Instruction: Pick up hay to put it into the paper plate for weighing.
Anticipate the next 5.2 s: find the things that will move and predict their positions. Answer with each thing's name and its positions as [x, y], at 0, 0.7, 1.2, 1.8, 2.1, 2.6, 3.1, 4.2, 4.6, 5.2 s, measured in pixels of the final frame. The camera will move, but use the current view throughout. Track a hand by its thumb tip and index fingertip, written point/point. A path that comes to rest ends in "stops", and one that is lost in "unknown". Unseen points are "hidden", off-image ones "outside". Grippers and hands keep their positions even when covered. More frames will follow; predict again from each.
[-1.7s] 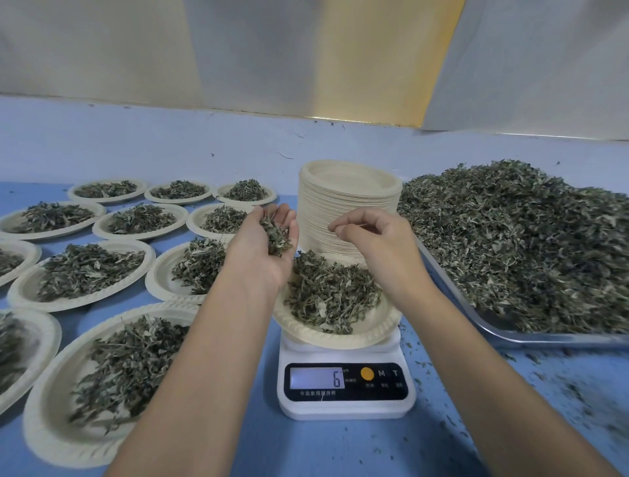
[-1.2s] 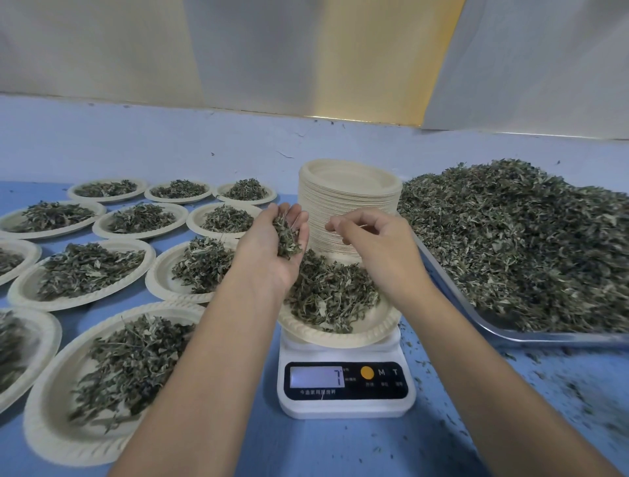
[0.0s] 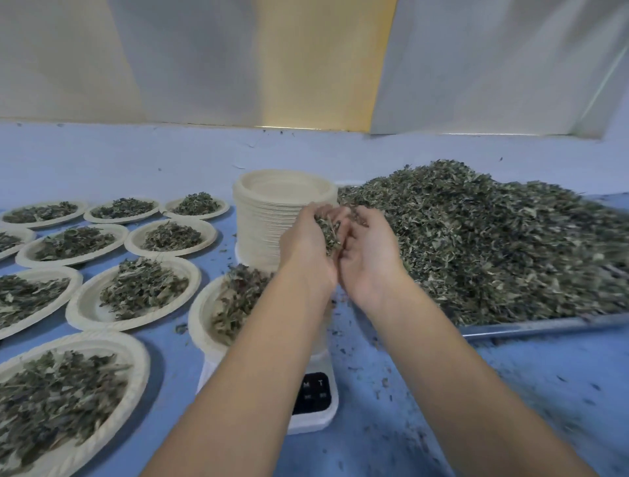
paper plate with hay: [251, 310] [251, 310] [251, 310] [251, 310] [251, 310] [230, 296] [88, 273] outside outside outside
left hand: [323, 206]/[332, 209] [404, 222]/[421, 223] [342, 216]/[361, 209] [205, 248]/[222, 231] [208, 263]/[221, 249] [193, 256]/[198, 253] [48, 238]/[56, 224] outside outside outside
right hand: [349, 209]/[337, 210] [433, 251]/[423, 231] [365, 245]/[364, 212] [318, 254]/[291, 246] [317, 264]/[291, 254] [290, 252]/[265, 238] [54, 225]/[52, 204] outside/[2, 226] outside outside

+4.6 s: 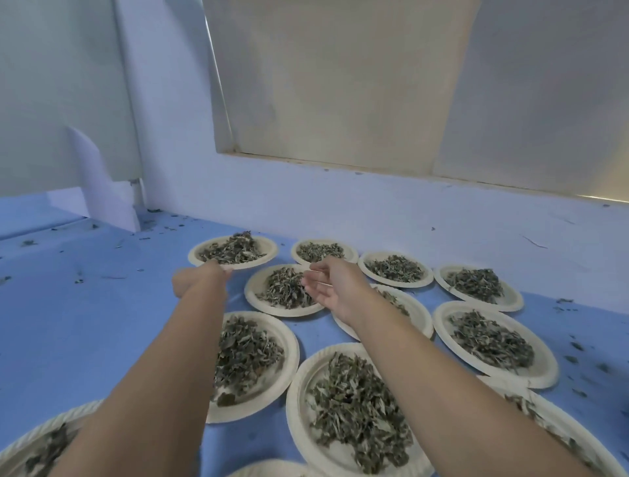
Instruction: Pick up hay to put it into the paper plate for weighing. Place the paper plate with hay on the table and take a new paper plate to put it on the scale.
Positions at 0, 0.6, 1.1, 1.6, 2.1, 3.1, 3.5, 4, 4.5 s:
paper plate with hay: [233, 252] [251, 253] [257, 243] [262, 242] stops
left hand: [214, 262]/[206, 262] [222, 261]/[227, 260] [244, 248]/[243, 258] [241, 234]/[245, 247] [282, 238]/[297, 243] outside outside outside outside
right hand: [317, 268]/[310, 269] [312, 265]/[302, 261] [319, 263]/[309, 258] [319, 263]/[308, 256] [328, 269]/[318, 259] outside outside outside outside

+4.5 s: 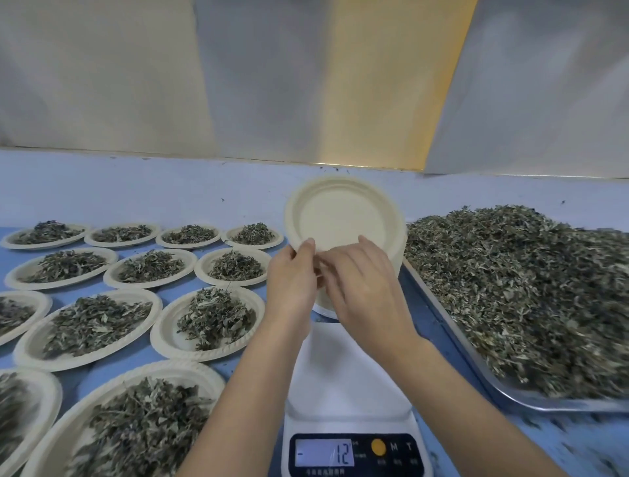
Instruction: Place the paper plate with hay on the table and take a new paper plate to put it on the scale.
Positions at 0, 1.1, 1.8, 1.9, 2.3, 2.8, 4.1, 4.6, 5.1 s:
paper plate: [345, 226] [345, 359] [347, 366] stops
left hand: [311, 241]/[321, 254] [280, 297]/[278, 322] [306, 284]/[311, 295] [339, 287]/[349, 296] [435, 268]/[461, 282] [442, 266]/[469, 280] [430, 266]/[455, 279] [427, 270]/[452, 282] [429, 280]/[455, 292]
right hand: [333, 265]/[327, 257] [433, 316]/[396, 331] [445, 302]/[414, 303] [464, 289]/[438, 284] [462, 338]/[501, 323] [458, 290]/[483, 275] [452, 298]/[454, 291] [455, 306]/[459, 299] [503, 286]/[489, 279]

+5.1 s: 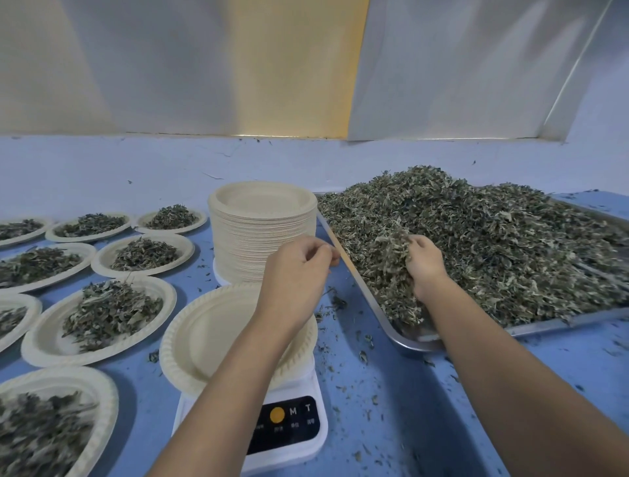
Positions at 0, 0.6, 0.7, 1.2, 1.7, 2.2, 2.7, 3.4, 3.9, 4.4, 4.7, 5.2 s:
handful of hay: [395, 254] [384, 208] [363, 202] [242, 249] [230, 267] [226, 279] [200, 274] [191, 268] [209, 267] [214, 279] [221, 284] [202, 271]
left hand: [326, 243]/[348, 252] [285, 247]/[301, 246] [266, 248]/[283, 246] [192, 233]/[216, 244] [214, 226]/[242, 240] [202, 241]/[221, 243] [178, 235]/[199, 239] [171, 228]/[196, 234] [190, 231]/[221, 235] [204, 234]/[226, 241] [204, 242]/[225, 243] [192, 243]/[204, 247]
right hand: [411, 243]/[401, 238] [392, 203]/[383, 190] [374, 204]/[360, 182] [238, 231]/[227, 223] [213, 257]/[216, 249] [209, 247]/[198, 247] [235, 250]/[228, 256] [231, 256]/[245, 279] [206, 228]/[209, 219] [197, 270]/[189, 247] [216, 261]/[207, 252] [241, 241]/[239, 243]

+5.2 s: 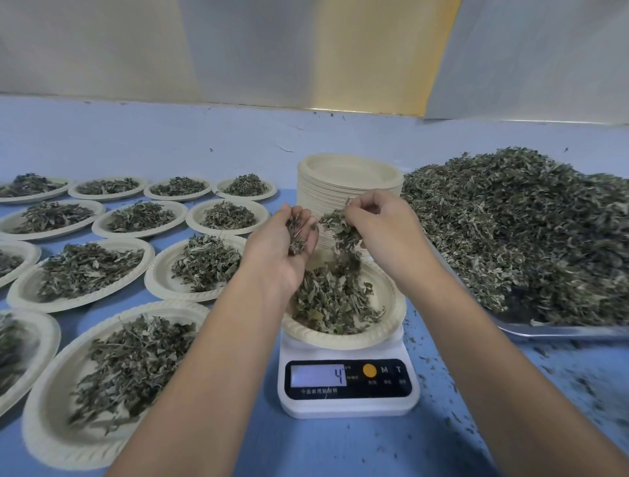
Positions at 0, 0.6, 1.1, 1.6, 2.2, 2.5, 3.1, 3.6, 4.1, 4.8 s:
handful of hay: [298, 233] [312, 232] [299, 230] [287, 231] [291, 233] [298, 233] [308, 237] [295, 234] [294, 233] [308, 233]
left hand: [290, 206]/[303, 210] [304, 199]/[325, 206] [295, 205]/[307, 209] [282, 203]/[295, 208] [288, 204]/[301, 208] [297, 210]/[308, 208] [316, 210]/[328, 205] [297, 210]/[306, 206] [294, 208]/[304, 204] [304, 205]/[319, 199]
right hand: [342, 207]/[341, 208] [315, 220]/[312, 211] [333, 199]/[333, 195] [334, 203]/[335, 202] [326, 208]/[325, 207] [314, 220]/[308, 210] [316, 229]/[312, 217] [336, 209]/[330, 211] [331, 212]/[322, 210] [318, 221]/[312, 208]

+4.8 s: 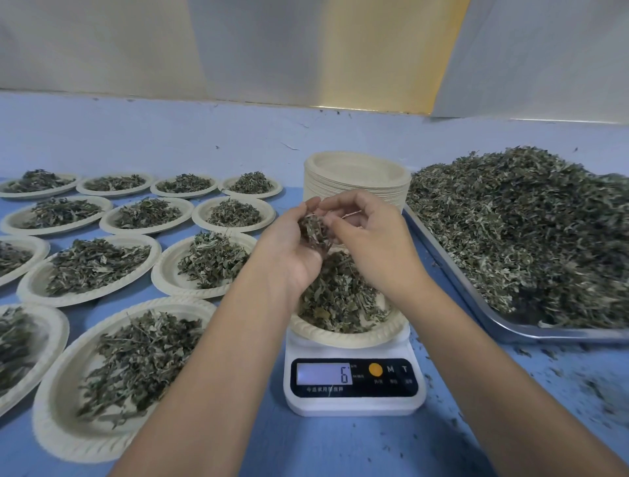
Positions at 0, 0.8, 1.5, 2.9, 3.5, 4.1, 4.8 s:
handful of hay: [314, 231] [291, 228] [322, 239] hidden hidden hidden hidden
left hand: [311, 203]/[327, 197] [293, 202]/[308, 197] [325, 204]/[345, 196] [518, 236]/[526, 230] [468, 224]/[483, 222] [286, 218]/[304, 202] [281, 252]/[292, 236]
right hand: [325, 219]/[319, 206] [343, 214]/[335, 204] [321, 220]/[317, 216] [513, 243]/[494, 237] [464, 219]/[464, 206] [395, 235]/[378, 221] [390, 244]/[369, 233]

